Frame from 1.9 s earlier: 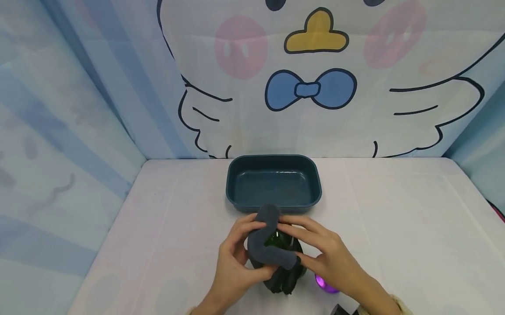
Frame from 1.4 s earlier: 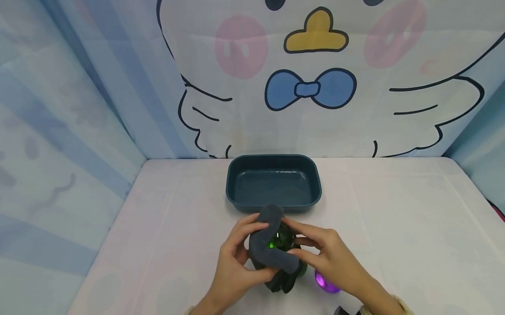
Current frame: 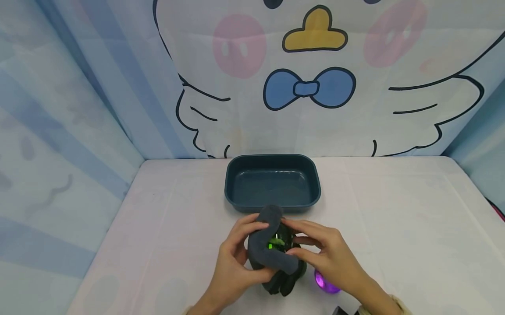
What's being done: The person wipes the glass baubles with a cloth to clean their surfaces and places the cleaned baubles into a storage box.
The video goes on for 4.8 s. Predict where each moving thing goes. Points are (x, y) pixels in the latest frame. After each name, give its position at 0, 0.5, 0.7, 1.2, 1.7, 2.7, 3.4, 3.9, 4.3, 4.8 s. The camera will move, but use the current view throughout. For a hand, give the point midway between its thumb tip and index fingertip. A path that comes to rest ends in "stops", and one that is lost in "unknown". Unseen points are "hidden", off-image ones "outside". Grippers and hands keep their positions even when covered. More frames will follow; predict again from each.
right hand: (286, 235) (287, 236) (284, 240) (284, 236) (285, 235) (285, 235) (282, 244) (285, 237) (284, 239) (286, 247)

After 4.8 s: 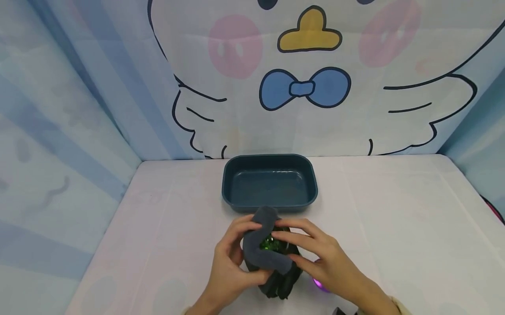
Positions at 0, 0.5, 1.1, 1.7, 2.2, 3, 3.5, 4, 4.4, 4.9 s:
right hand: (282, 245) (283, 239) (280, 245) (281, 238) (282, 242) (280, 243) (282, 235) (280, 233) stops

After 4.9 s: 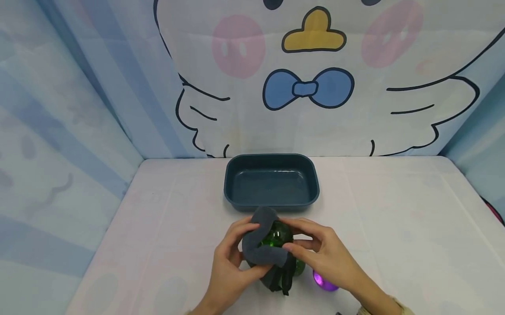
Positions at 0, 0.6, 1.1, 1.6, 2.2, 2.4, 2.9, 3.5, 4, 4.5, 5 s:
dark grey cleaning cloth: (262, 255) (256, 252) (248, 252) (244, 254) (242, 255) (241, 256) (242, 257) (243, 257) (245, 258) stops
green glass bauble: (278, 235) (277, 219) (270, 201) (261, 194) (254, 189) (253, 190) (253, 192) (253, 193) (243, 195) stops
left hand: (267, 240) (256, 239) (249, 242) (247, 241) (245, 242) (244, 242) (244, 244) (246, 243) (248, 243) stops
right hand: (282, 231) (283, 214) (275, 196) (265, 189) (255, 185) (254, 185) (253, 188) (254, 188) (257, 184) (264, 187) (273, 210)

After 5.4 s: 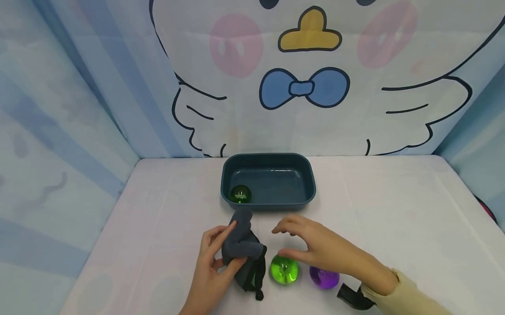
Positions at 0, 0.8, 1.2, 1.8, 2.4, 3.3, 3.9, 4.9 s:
dark grey cleaning cloth: (244, 252) (245, 250) (246, 250) (247, 249) (256, 249) (260, 249) (257, 251) (261, 245)
green glass bauble: (284, 270) (285, 267) (284, 261) (278, 236) (274, 228) (272, 231) (266, 233) (267, 228)
left hand: (244, 236) (239, 239) (239, 240) (240, 240) (251, 238) (266, 234) (264, 235) (264, 229)
right hand: (276, 243) (280, 270) (280, 262) (278, 238) (277, 226) (273, 229) (269, 229) (279, 225)

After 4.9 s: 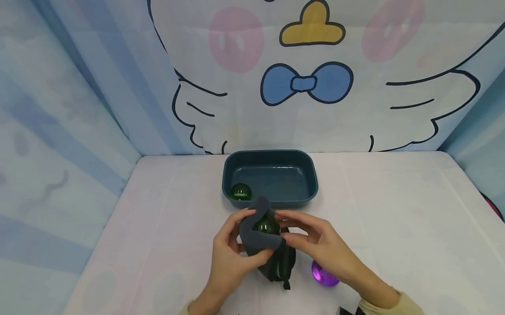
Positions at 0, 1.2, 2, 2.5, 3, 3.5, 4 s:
right hand: (281, 224) (280, 227) (279, 226) (278, 235) (279, 234) (281, 226) (280, 236)

